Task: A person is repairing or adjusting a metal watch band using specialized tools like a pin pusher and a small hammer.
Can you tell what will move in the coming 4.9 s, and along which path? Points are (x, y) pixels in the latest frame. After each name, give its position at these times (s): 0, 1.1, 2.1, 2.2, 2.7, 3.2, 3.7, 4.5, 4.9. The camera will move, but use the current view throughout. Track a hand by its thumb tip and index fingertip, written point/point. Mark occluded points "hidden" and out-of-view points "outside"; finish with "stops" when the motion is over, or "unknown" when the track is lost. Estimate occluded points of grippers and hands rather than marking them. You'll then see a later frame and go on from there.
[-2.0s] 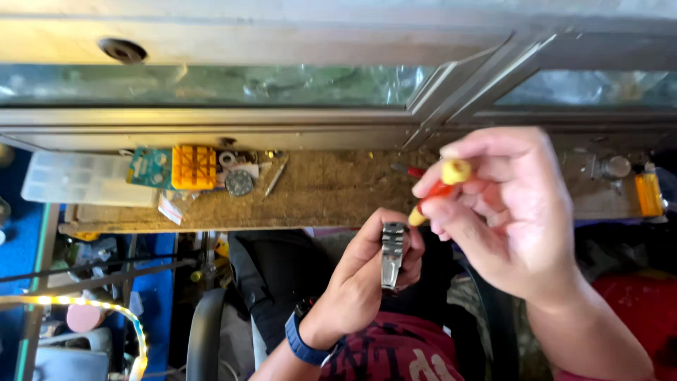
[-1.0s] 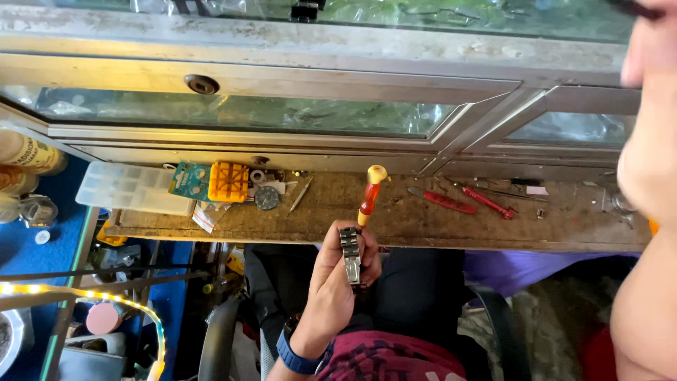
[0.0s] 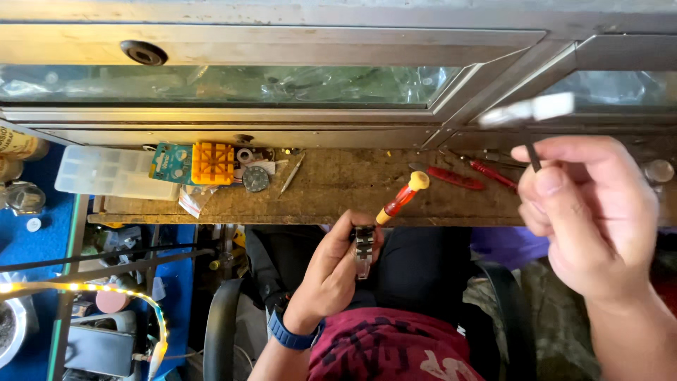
metal link-band wristwatch: (364, 250) (375, 257) (383, 263) (384, 265) (386, 268) (388, 263) (376, 259) stops
red and yellow screwdriver: (400, 200) (435, 210) (434, 211) (433, 211) (432, 213) (434, 203) (411, 200) stops
small hammer with white-tipped head: (527, 119) (442, 130) (419, 129) (416, 131) (407, 135) (398, 125) (538, 116) (485, 132) (578, 96)
left hand: (364, 238)/(378, 241) (377, 241)/(408, 245) (384, 244)/(419, 260) (385, 246)/(419, 263) (390, 252)/(415, 266) (391, 250)/(405, 254) (379, 245)/(390, 254) (379, 244)/(391, 251) (379, 244)/(393, 248)
right hand: (537, 183)/(527, 153) (443, 201)/(430, 209) (437, 197)/(433, 215) (436, 198)/(433, 218) (431, 199)/(429, 221) (455, 194)/(418, 174) (535, 176)/(510, 154) (556, 171)/(538, 193) (573, 172)/(542, 174)

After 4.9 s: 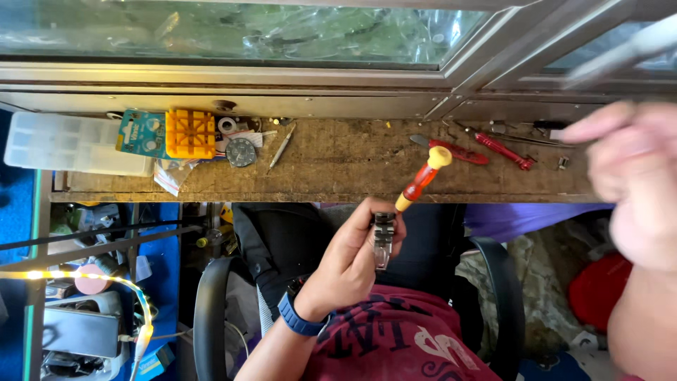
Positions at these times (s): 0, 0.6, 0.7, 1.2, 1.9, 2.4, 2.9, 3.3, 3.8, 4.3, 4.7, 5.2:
metal link-band wristwatch: (383, 239) (390, 240) (394, 242) (400, 245) (399, 246) (412, 251) (386, 246) (383, 241) (384, 242) (399, 235) (365, 217) (442, 245)
red and yellow screwdriver: (420, 181) (434, 183) (439, 186) (450, 190) (475, 202) (473, 202) (431, 193) (426, 186) (424, 187) (500, 179) (452, 241) (519, 200)
small hammer with white-tipped head: (624, 55) (666, 32) (674, 27) (416, 115) (436, 132) (428, 136) (511, 149) outside (657, 66) (494, 112) (419, 230) (468, 206)
left hand: (383, 225)/(398, 229) (386, 224)/(402, 233) (393, 226)/(406, 237) (409, 233)/(415, 244) (411, 228)/(432, 236) (424, 232)/(436, 243) (394, 227)/(401, 235) (391, 225)/(399, 231) (389, 224)/(398, 236) (406, 223)/(428, 227) (360, 206)/(376, 201) (395, 278)/(422, 204)
right hand: (603, 146)/(565, 148) (663, 124)/(624, 134) (620, 144)/(594, 142) (453, 173)/(439, 195) (472, 194)/(458, 195) (465, 196)/(458, 196) (579, 174)/(563, 158) (627, 177)/(607, 174) (617, 158)/(590, 166) (501, 175)/(483, 176) (397, 256)/(421, 208) (489, 205)/(468, 182)

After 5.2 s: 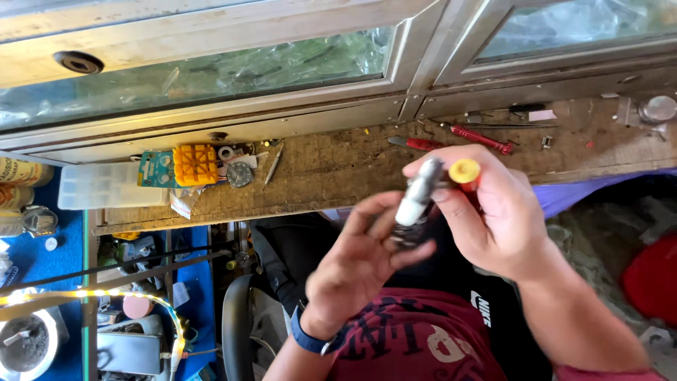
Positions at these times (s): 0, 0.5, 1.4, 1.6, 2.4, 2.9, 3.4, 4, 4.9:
metal link-band wristwatch: (410, 231) (403, 246) (374, 247) (371, 248) (388, 253) (400, 266) (408, 263) (391, 241) (410, 246)
red and yellow screwdriver: (464, 179) (425, 210) (485, 191) (472, 200) (452, 218) (439, 206) (432, 206) (426, 193) (432, 207)
small hammer with white-tipped head: (421, 190) (352, 238) (515, 121) (499, 123) (466, 149) (400, 144) (374, 182) (470, 106) (433, 119)
left hand: (369, 265)/(390, 197) (410, 238)/(419, 259) (370, 264)/(400, 264) (374, 268)/(396, 263) (391, 271)/(408, 260) (404, 270)/(419, 265) (402, 261)/(429, 276) (393, 247)/(404, 260) (417, 258)/(427, 248)
right hand: (436, 187)/(420, 169) (407, 220)/(374, 208) (451, 219)/(474, 199) (429, 226)/(457, 205) (409, 238)/(429, 228) (401, 238)/(421, 227) (401, 239)/(425, 230) (444, 184)/(436, 133) (436, 191)/(432, 189)

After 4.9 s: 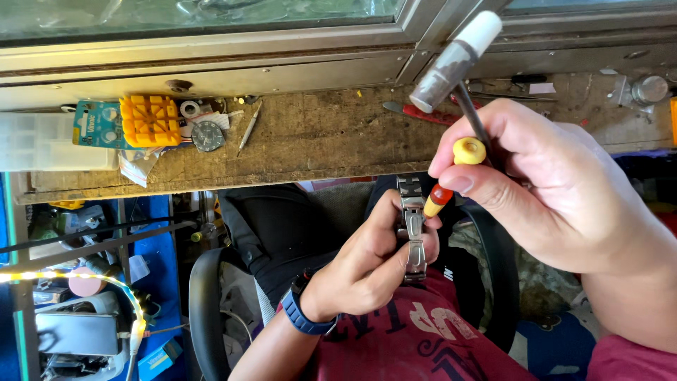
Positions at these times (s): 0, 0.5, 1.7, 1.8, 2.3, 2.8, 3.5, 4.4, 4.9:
metal link-band wristwatch: (413, 228) (416, 236) (384, 207) (384, 208) (384, 206) (381, 203) (390, 204) (382, 202) (405, 207)
red and yellow screwdriver: (446, 185) (453, 195) (410, 163) (412, 164) (410, 165) (411, 162) (425, 167) (419, 168) (450, 171)
small hammer with white-tipped head: (458, 78) (455, 95) (576, 42) (467, 101) (547, 33) (497, 90) (530, 65) (620, 16) (439, 97)
left hand: (421, 242)/(429, 229) (427, 250)/(437, 239) (381, 209)/(393, 219) (381, 208)/(394, 217) (381, 206)/(393, 218) (379, 203)/(386, 220) (386, 204)/(392, 221) (379, 206)/(387, 219) (402, 208)/(410, 222)
right hand: (454, 167)/(446, 164) (458, 184)/(447, 176) (585, 119)/(554, 96) (555, 120)/(522, 110) (594, 116)/(563, 124) (560, 125)/(546, 116) (563, 108)/(527, 115) (572, 121)/(555, 124) (447, 170)/(436, 158)

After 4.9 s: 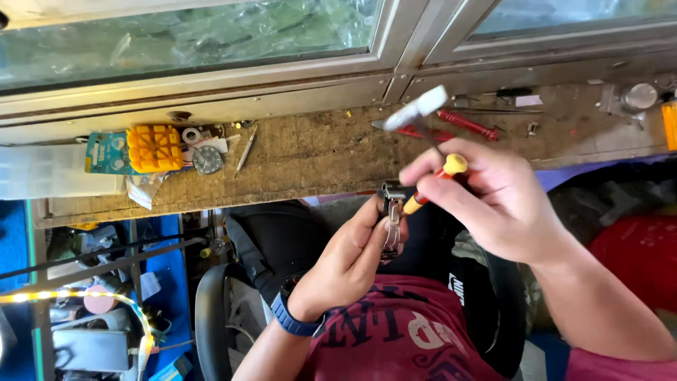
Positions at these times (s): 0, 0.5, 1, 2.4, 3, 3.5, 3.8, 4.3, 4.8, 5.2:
metal link-band wristwatch: (392, 220) (388, 236) (393, 245) (390, 239) (361, 223) stops
red and yellow screwdriver: (432, 185) (436, 190) (436, 195) (428, 203) (396, 180) (394, 179) (392, 176) (395, 181) stops
small hammer with white-tipped head: (417, 116) (411, 102) (406, 106) (389, 144) (613, 58) (561, 42) (574, 36) (597, 24) (605, 36) (473, 121)
left hand: (389, 222)/(399, 234) (383, 229)/(408, 242) (387, 238)/(413, 253) (394, 242)/(405, 251) (365, 226)/(373, 235) (362, 221)/(374, 231) stops
right hand: (428, 185)/(418, 173) (425, 177)/(426, 197) (426, 181)/(427, 202) (429, 207)/(409, 198) (581, 135)/(542, 125) (563, 125)/(530, 142) (583, 124)/(564, 157) (567, 122)/(544, 131) (563, 117)/(544, 134) (527, 143)/(520, 177)

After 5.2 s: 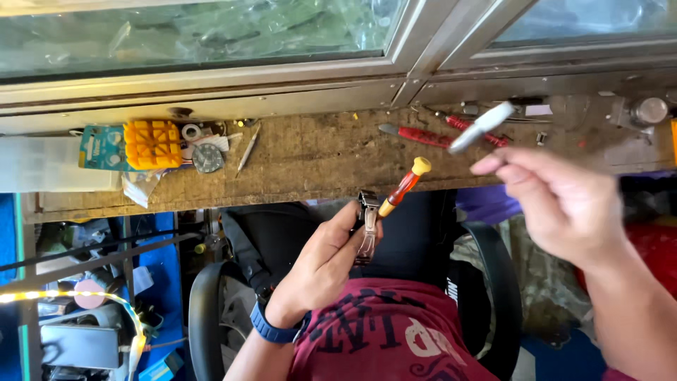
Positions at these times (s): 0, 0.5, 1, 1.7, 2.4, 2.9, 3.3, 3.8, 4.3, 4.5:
metal link-band wristwatch: (367, 226) (367, 229) (375, 228) (393, 237) (374, 239) (383, 252) (383, 256) (385, 257) (401, 254) (396, 248)
red and yellow screwdriver: (404, 187) (402, 191) (412, 190) (434, 202) (455, 216) (459, 222) (457, 223) (456, 223) (453, 225) (452, 212)
small hammer with white-tipped head: (481, 131) (442, 154) (614, 53) (432, 124) (460, 120) (457, 128) (452, 129) (444, 131) (429, 157) (469, 120)
left hand: (365, 226)/(374, 240) (365, 230)/(370, 243) (374, 227)/(374, 245) (397, 235)/(379, 251) (369, 235)/(404, 240) (374, 251)/(410, 257) (376, 256)/(407, 259) (379, 257)/(409, 262) (404, 260)/(401, 263) (396, 253)/(399, 259)
right hand: (537, 157)/(527, 190) (498, 180)/(479, 170) (570, 144)/(557, 133) (441, 180)/(429, 201) (469, 194)/(450, 206) (469, 203)/(452, 217) (466, 203)/(452, 220) (462, 204)/(449, 220) (450, 216)/(439, 224) (533, 223)/(467, 172)

